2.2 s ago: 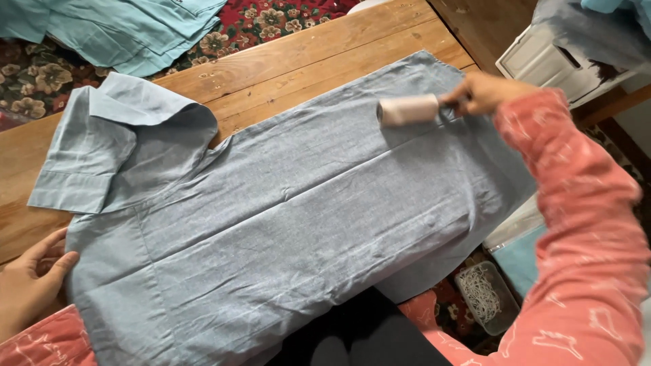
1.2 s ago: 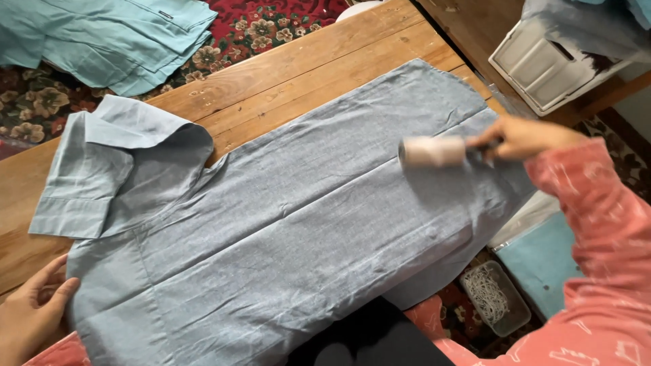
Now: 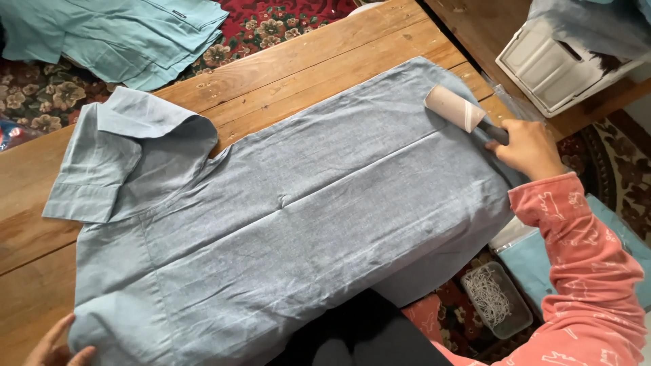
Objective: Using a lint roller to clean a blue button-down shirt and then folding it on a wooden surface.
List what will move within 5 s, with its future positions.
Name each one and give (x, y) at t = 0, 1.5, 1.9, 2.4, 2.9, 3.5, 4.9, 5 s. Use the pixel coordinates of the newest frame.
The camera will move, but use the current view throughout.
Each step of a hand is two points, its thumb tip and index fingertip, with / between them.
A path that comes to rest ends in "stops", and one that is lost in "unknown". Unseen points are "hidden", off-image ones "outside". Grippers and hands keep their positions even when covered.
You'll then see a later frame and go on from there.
lint roller: (463, 114) (345, 198) (465, 101) (427, 138) (331, 190) (422, 148) (290, 212) (297, 225)
blue button-down shirt: (290, 213) (298, 176) (293, 176) (292, 178) (287, 178) (289, 186) (279, 183) (279, 184)
left hand: (87, 344)/(71, 312) (69, 273)/(48, 239) (75, 272)/(59, 241) (76, 273)/(61, 242) (75, 272)/(59, 243) (76, 273)/(62, 244) (67, 278)/(56, 248) (68, 278)/(58, 248)
right hand: (488, 145)/(502, 145) (399, 212)/(379, 188) (476, 147)/(481, 125) (455, 179)/(453, 159) (373, 236)/(364, 204) (428, 197)/(435, 176) (360, 187)/(309, 194) (362, 192)/(312, 202)

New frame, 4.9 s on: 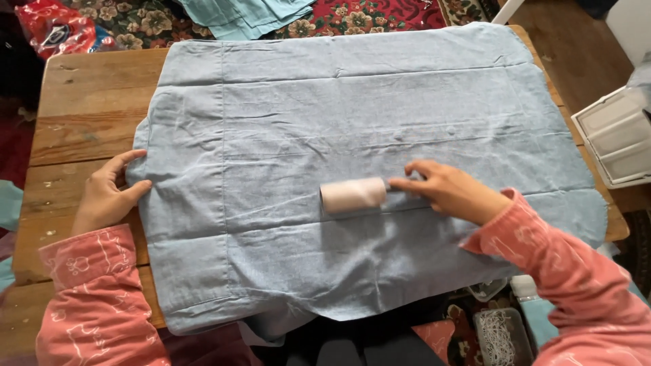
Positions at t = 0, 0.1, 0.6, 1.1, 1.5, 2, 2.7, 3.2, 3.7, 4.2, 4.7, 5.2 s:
lint roller: (363, 192) (367, 207) (350, 152) (284, 145) (287, 195) (259, 161) (215, 179) (390, 188) (499, 133) (494, 96) (492, 97) (489, 99)
blue button-down shirt: (356, 163) (357, 163) (363, 168) (367, 170) (365, 169) (369, 167) (365, 168) (365, 170) (345, 162) (343, 138) (347, 133) (344, 131)
left hand: (148, 184)/(146, 153) (149, 184)/(147, 154) (148, 188)/(148, 159) (142, 189)/(148, 159) (139, 185)/(143, 154) (137, 183)/(145, 155) (134, 185)/(146, 158) (152, 196)/(121, 163) (184, 212)/(190, 188) (198, 231)/(182, 184) (237, 303)/(171, 225) (217, 246)/(186, 211)
right hand: (440, 190)/(392, 181) (440, 195)/(393, 189) (411, 164)/(379, 152) (346, 138)/(305, 135) (355, 191)/(313, 182) (318, 170)/(287, 155) (260, 183)/(245, 172) (440, 216)/(418, 192) (527, 172)/(527, 146) (519, 134)/(520, 110) (518, 137)/(518, 114) (515, 137)/(515, 115)

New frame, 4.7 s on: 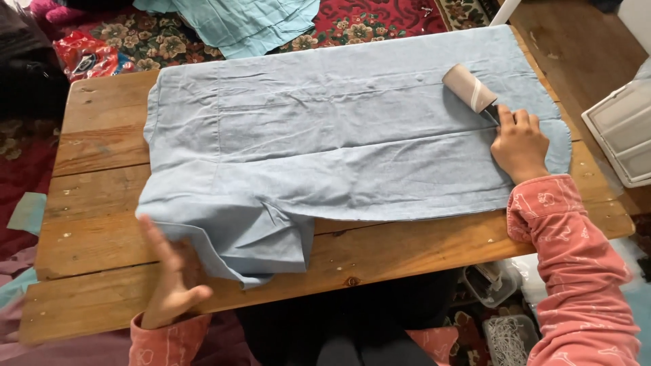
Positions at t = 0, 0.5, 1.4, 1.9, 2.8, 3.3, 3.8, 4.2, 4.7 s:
lint roller: (475, 95) (472, 97) (467, 95) (460, 109) (354, 191) (525, 116) (356, 189) (549, 154) (284, 225)
blue button-down shirt: (341, 137) (337, 135) (332, 141) (330, 145) (319, 147) stops
left hand: (218, 289)/(161, 218) (201, 238)/(175, 206) (182, 310)/(176, 290) (148, 216)/(126, 191) (159, 180)/(146, 152) (161, 183)/(157, 156) (156, 186)/(150, 157) (157, 184)/(154, 154) (152, 184)/(151, 160)
right hand: (504, 132)/(502, 110) (500, 132)/(499, 111) (496, 132)/(495, 110) (479, 162)/(476, 126) (375, 242)/(376, 214) (536, 153)/(539, 140) (393, 231)/(389, 202) (548, 197)/(558, 180) (349, 247)/(321, 223)

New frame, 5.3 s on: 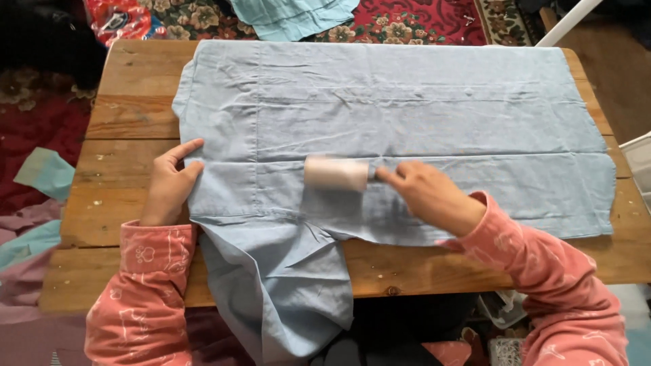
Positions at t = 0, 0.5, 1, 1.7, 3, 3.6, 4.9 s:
lint roller: (347, 174) (318, 122) (296, 162) (288, 177) (253, 125) (330, 167) (496, 136)
left hand: (197, 163)/(198, 138) (194, 170)/(196, 144) (192, 166)/(196, 144) (193, 166)/(198, 145) (179, 165)/(196, 147) (187, 170)/(202, 153) (218, 180)/(213, 156)
right hand: (408, 185)/(378, 171) (362, 129)/(336, 115) (333, 149)/(315, 142) (317, 163)/(317, 162) (282, 130)/(282, 126) (378, 169)/(361, 152) (509, 182)/(520, 161)

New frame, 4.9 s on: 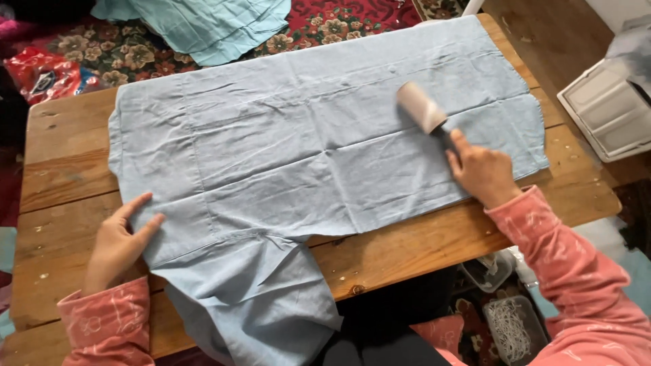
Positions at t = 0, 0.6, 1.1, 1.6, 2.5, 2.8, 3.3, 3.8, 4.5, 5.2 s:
lint roller: (427, 114) (537, 157) (552, 143) outside (489, 65) (490, 61) (493, 57) (492, 59) (458, 57) (488, 156)
blue button-down shirt: (313, 155) (319, 169) (321, 175) (335, 191) (326, 147) (331, 143) (323, 142) (322, 142) (318, 144) (313, 142)
left hand: (162, 221)/(154, 198) (159, 286)/(152, 259) (67, 345)/(69, 311) unknown
right hand: (450, 155)/(455, 132) (549, 205)/(559, 192) (548, 199)/(565, 203) (619, 198)/(646, 199) (484, 110)/(496, 113) (486, 105)/(511, 120) (493, 113)/(502, 109) (491, 111)/(506, 96) (473, 105)/(482, 96) (488, 210)/(495, 186)

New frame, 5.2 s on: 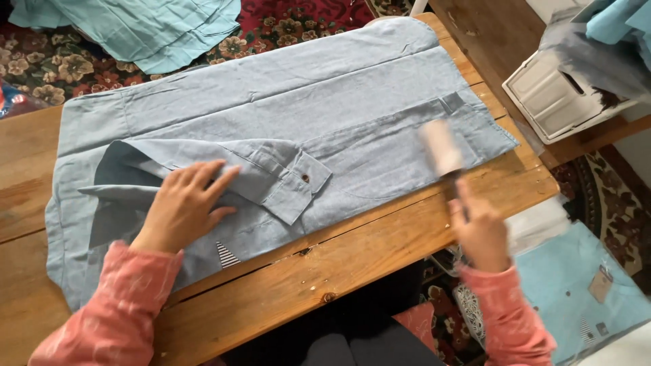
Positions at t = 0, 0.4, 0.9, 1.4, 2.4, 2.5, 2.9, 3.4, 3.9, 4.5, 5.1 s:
lint roller: (445, 157) (473, 135) (344, 216) (470, 150) (280, 256) (280, 244) (264, 250) (193, 265) (193, 278) (202, 261) (420, 153)
blue button-down shirt: (273, 158) (274, 158) (272, 161) (281, 163) (284, 159) (286, 159) (284, 156) (291, 151) (294, 149) (291, 155) (292, 159)
left hand: (226, 207)/(231, 171) (147, 137)/(129, 111) (123, 286)/(95, 264) (123, 301)/(89, 291) (105, 305)/(77, 307) (106, 304)/(78, 306) (109, 302)/(81, 304) (96, 307)/(81, 301) (95, 309)/(81, 301) (96, 310)/(85, 301) (97, 314)/(85, 307)
right hand: (449, 208)/(454, 185) (482, 179)/(486, 160) (399, 249)/(379, 220) (473, 192)/(481, 175) (330, 277)/(319, 253) (332, 246)/(323, 232) (336, 225)/(293, 222) (255, 228)/(219, 233) (276, 266)/(233, 258) (281, 259)/(252, 240) (452, 194)/(443, 167)

